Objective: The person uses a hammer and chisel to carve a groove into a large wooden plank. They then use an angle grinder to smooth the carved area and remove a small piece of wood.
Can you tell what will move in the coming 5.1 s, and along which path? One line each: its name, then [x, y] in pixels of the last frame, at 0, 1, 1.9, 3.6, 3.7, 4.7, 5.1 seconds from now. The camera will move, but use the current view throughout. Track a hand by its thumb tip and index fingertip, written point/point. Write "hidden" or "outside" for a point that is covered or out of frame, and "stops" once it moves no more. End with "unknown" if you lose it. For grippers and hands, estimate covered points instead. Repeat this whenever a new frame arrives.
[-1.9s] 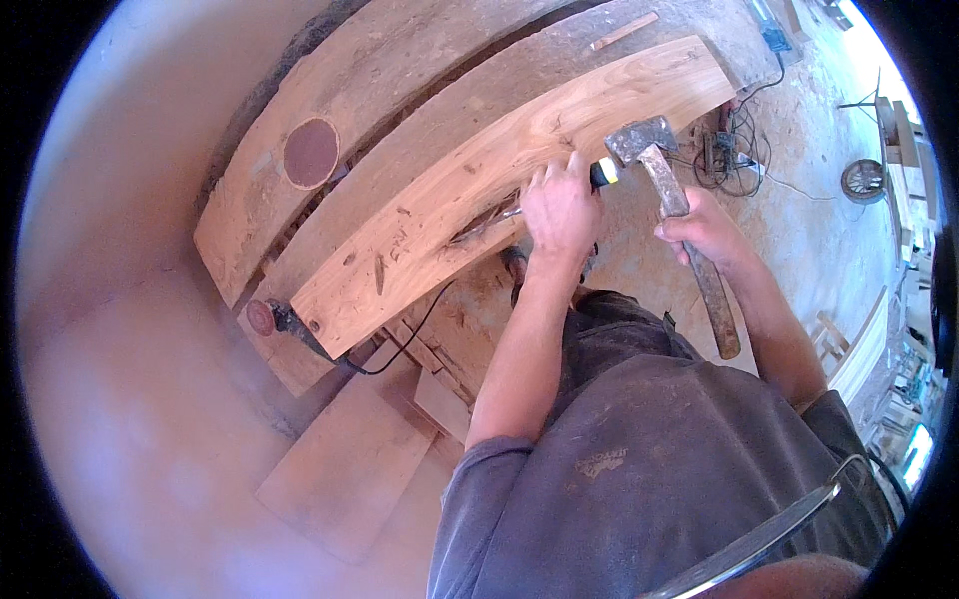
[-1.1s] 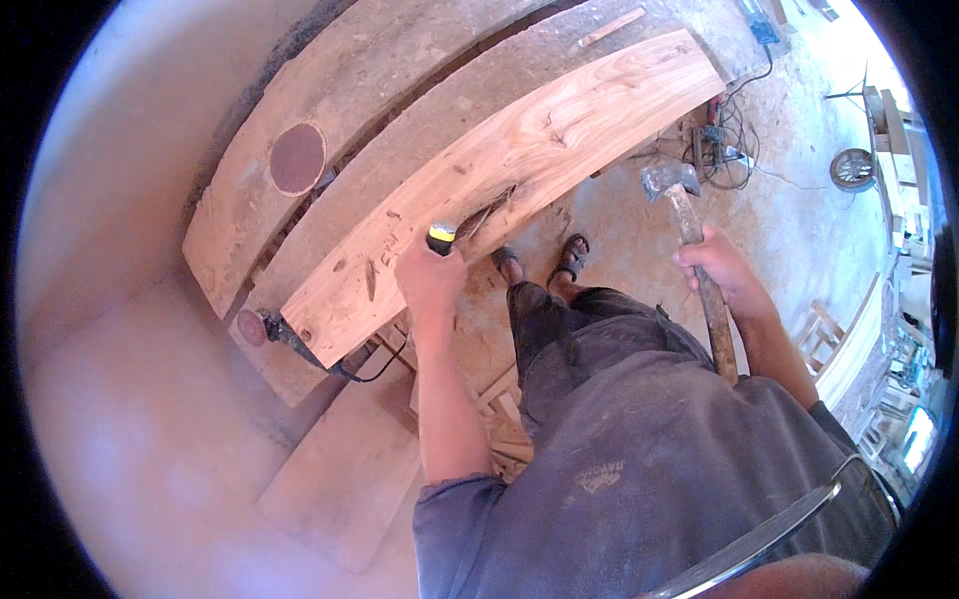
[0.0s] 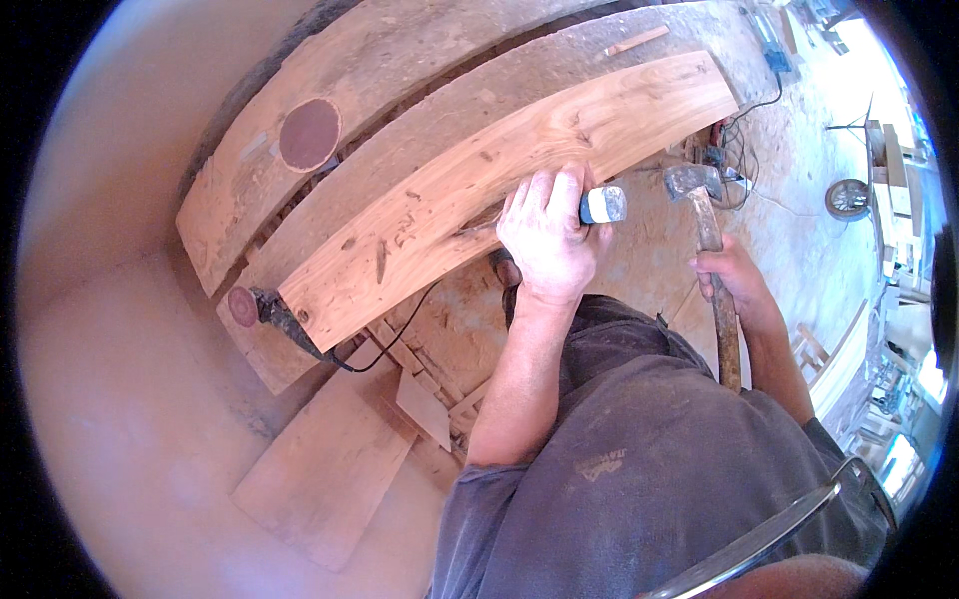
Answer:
chisel with yellow and black handle: [577, 210] [545, 217] [390, 253] [415, 238] [418, 237] stops
hatchet-style hammer with wooden handle: [710, 240] [701, 235] [636, 255] [632, 323] [632, 324] [534, 275] [588, 271]
left hand: [587, 193]/[584, 183] [548, 189]/[540, 180] [327, 216]/[322, 233] [384, 189]/[376, 193] [388, 186]/[380, 190] [455, 190]/[450, 199] [420, 193]/[412, 198]
right hand: [694, 261]/[702, 255] [684, 271]/[691, 255] [636, 297]/[644, 275] [623, 363]/[629, 341] [621, 363]/[629, 340] [597, 302]/[605, 292] [584, 324]/[595, 303]

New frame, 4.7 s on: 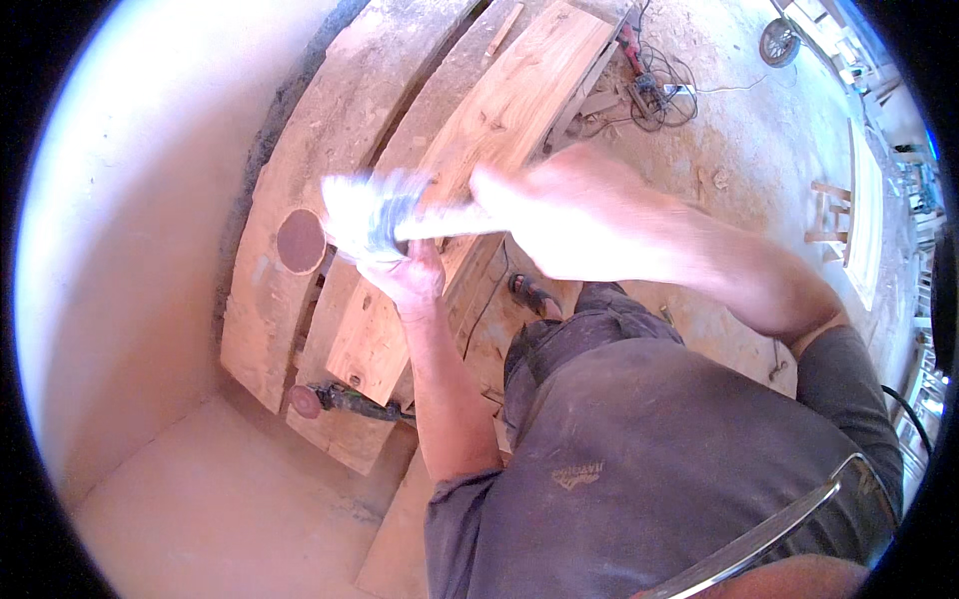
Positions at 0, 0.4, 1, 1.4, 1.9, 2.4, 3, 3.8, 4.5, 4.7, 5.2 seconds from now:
chisel with yellow and black handle: [398, 253] [399, 252] [385, 264] [401, 260] [390, 274] [387, 267] [409, 259] [408, 260] [500, 180] [486, 176] [481, 178]
hatchet-style hammer with wooden handle: [457, 220] [531, 212] [553, 225] [547, 222] [543, 218] [488, 240] [549, 220] [599, 196] [649, 109] [632, 76] [594, 70]
left hand: [403, 210]/[402, 218] [383, 226]/[378, 232] [351, 252]/[344, 266] [376, 239]/[372, 253] [416, 239]/[406, 247] [370, 240]/[369, 250] [386, 248]/[378, 261] [398, 247]/[392, 249] [544, 138]/[536, 139] [523, 134]/[515, 130] [513, 130]/[504, 126]
right hand: [518, 215]/[514, 203] [552, 254]/[553, 234] [562, 265]/[558, 238] [562, 262]/[563, 237] [547, 255]/[552, 227] [528, 266]/[523, 238] [565, 257]/[565, 227] [612, 232]/[613, 211] [650, 134]/[650, 126] [635, 108]/[634, 97] [591, 104]/[590, 92]

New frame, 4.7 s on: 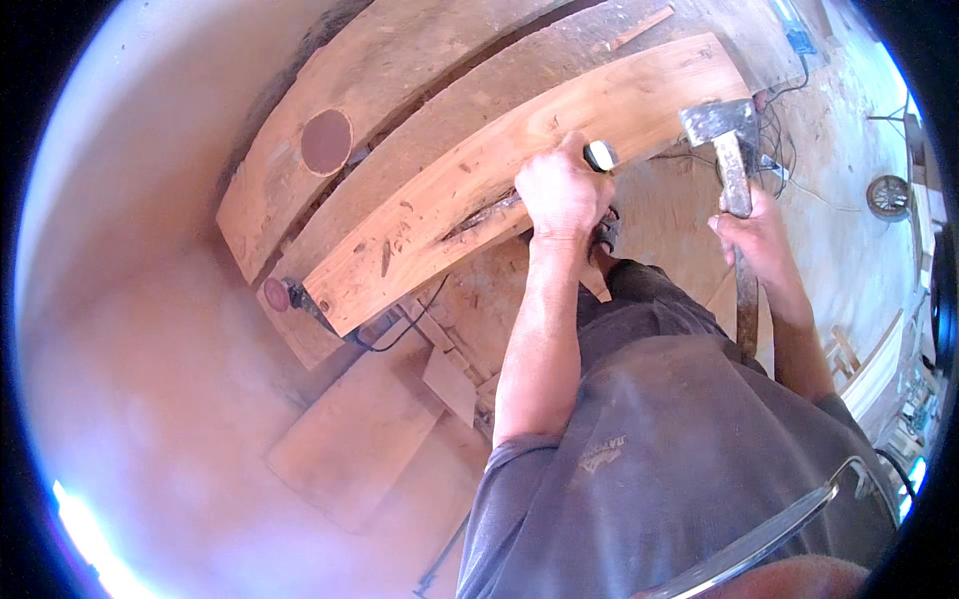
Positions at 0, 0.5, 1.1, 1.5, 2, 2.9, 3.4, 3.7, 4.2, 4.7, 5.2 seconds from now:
chisel with yellow and black handle: [524, 193] [520, 191] [513, 194] [521, 189] [529, 197] [526, 203] [478, 266] [425, 321] [408, 311] [376, 293] [388, 278]
hatchet-style hammer with wooden handle: [736, 186] [702, 156] [659, 168] [671, 163] [705, 160] [691, 198] [688, 199] [694, 196] [690, 215] [668, 255] [417, 87]
left hand: [587, 171]/[581, 161] [579, 159]/[573, 150] [568, 156]/[562, 143] [576, 161]/[571, 154] [588, 177]/[582, 168] [579, 188]/[576, 184] [531, 235]/[526, 205] [430, 325]/[402, 292] [350, 315]/[351, 295] [317, 304]/[335, 317] [341, 281]/[358, 296]
right hand: [714, 220]/[722, 205] [673, 188]/[682, 173] [648, 202]/[656, 189] [656, 196]/[664, 183] [683, 193]/[691, 180] [681, 228]/[687, 215] [681, 229]/[687, 217] [684, 227]/[689, 212] [671, 244]/[680, 233] [644, 286]/[658, 274] [461, 148]/[423, 86]

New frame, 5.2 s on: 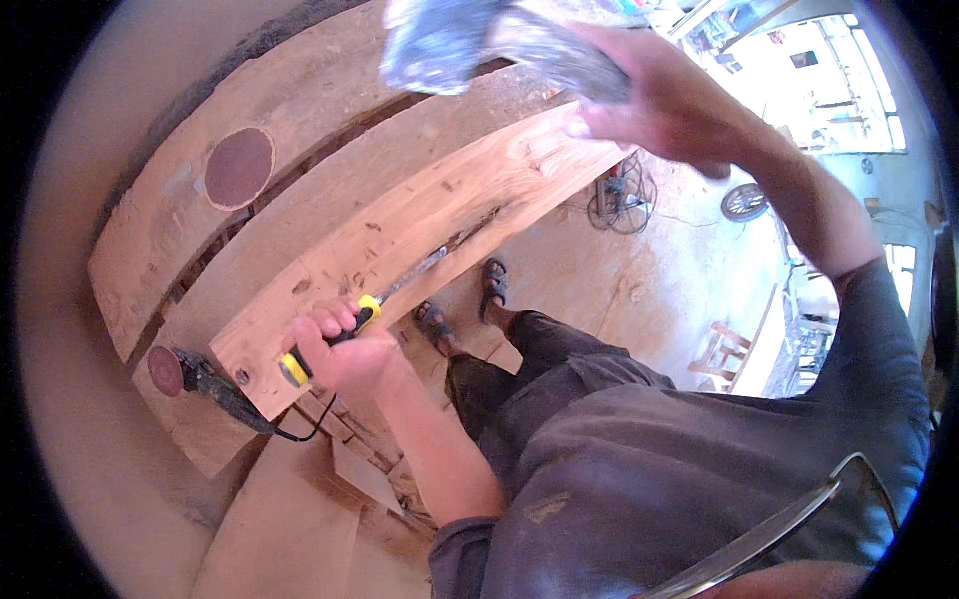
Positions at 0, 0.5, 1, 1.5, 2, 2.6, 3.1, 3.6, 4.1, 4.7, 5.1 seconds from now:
chisel with yellow and black handle: [367, 308] [387, 290] [406, 286] [407, 277] [405, 274] [422, 284] [416, 318] [413, 273] [406, 278] [421, 286] [420, 272]
hatchet-style hammer with wooden handle: [547, 52] [266, 253] [318, 364] [300, 343] [281, 339] [238, 347] [300, 195] [178, 342] [240, 367] [327, 357] [327, 343]
left hand: [296, 316]/[321, 339] [331, 292]/[337, 310] [341, 287]/[353, 305] [336, 277]/[350, 294] [334, 270]/[351, 289] [352, 287]/[371, 299] [350, 364]/[379, 367] [335, 266]/[354, 288] [336, 279]/[358, 304] [351, 290]/[372, 313] [346, 266]/[370, 297]
right hand: [571, 120]/[549, 55] [295, 291]/[276, 307] [300, 318]/[303, 352] [282, 302]/[291, 324] [264, 283]/[274, 332] [260, 259]/[238, 297] [350, 135]/[291, 179] [254, 250]/[231, 252] [272, 284]/[263, 282] [315, 288]/[310, 292] [309, 284]/[300, 283]

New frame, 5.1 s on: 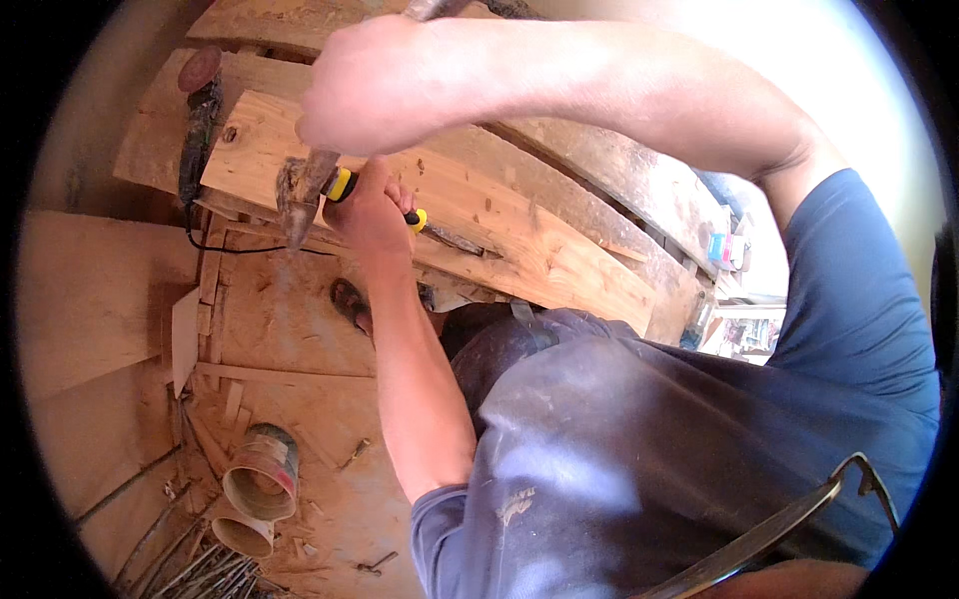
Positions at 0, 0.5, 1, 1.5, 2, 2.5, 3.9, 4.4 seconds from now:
chisel with yellow and black handle: [415, 220] [422, 223] [417, 227] [421, 228] [417, 225] [534, 283] [391, 256] [334, 193]
hatchet-style hammer with wooden handle: [318, 168] [321, 170] [297, 136] [332, 158] [343, 61] [471, 103] [579, 308] [584, 314]
left hand: [383, 157]/[368, 193] [392, 161]/[378, 190] [378, 174]/[369, 200] [382, 176]/[376, 202] [382, 169]/[376, 195] [490, 258]/[469, 264] [396, 253]/[403, 232] [344, 185]/[340, 161]
right hand: [367, 120]/[358, 117] [357, 130]/[352, 128] [358, 102]/[347, 96] [393, 118]/[382, 120] [414, 54]/[404, 45] [524, 112]/[505, 103] [575, 321]/[580, 310] [578, 323]/[584, 323]

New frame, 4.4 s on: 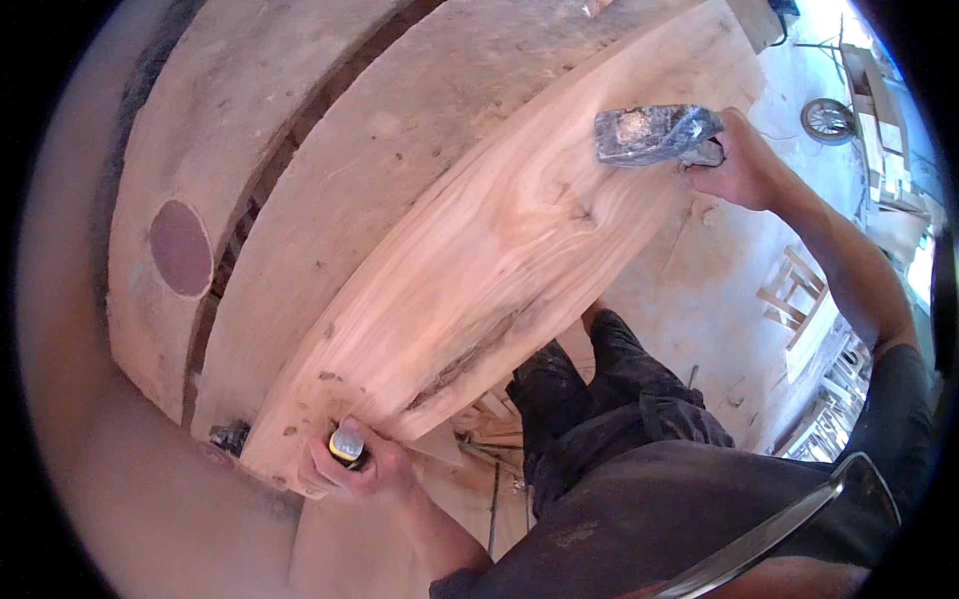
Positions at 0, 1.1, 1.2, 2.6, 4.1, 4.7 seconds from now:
chisel with yellow and black handle: [349, 446] [424, 484] [426, 484] [542, 541] [432, 582] [455, 504]
hatchet-style hammer with wooden handle: [682, 141] [644, 127] [644, 125] [889, 336] [776, 310] [764, 306]
left hand: [342, 421]/[315, 434] [276, 580]/[355, 567] [273, 581]/[353, 564] outside/[452, 562] outside [334, 588]/[361, 575]
right hand: [687, 169]/[693, 153] [671, 157]/[656, 129] [671, 156]/[655, 127] [838, 412]/[869, 338] [768, 347]/[777, 325] [760, 348]/[767, 325]

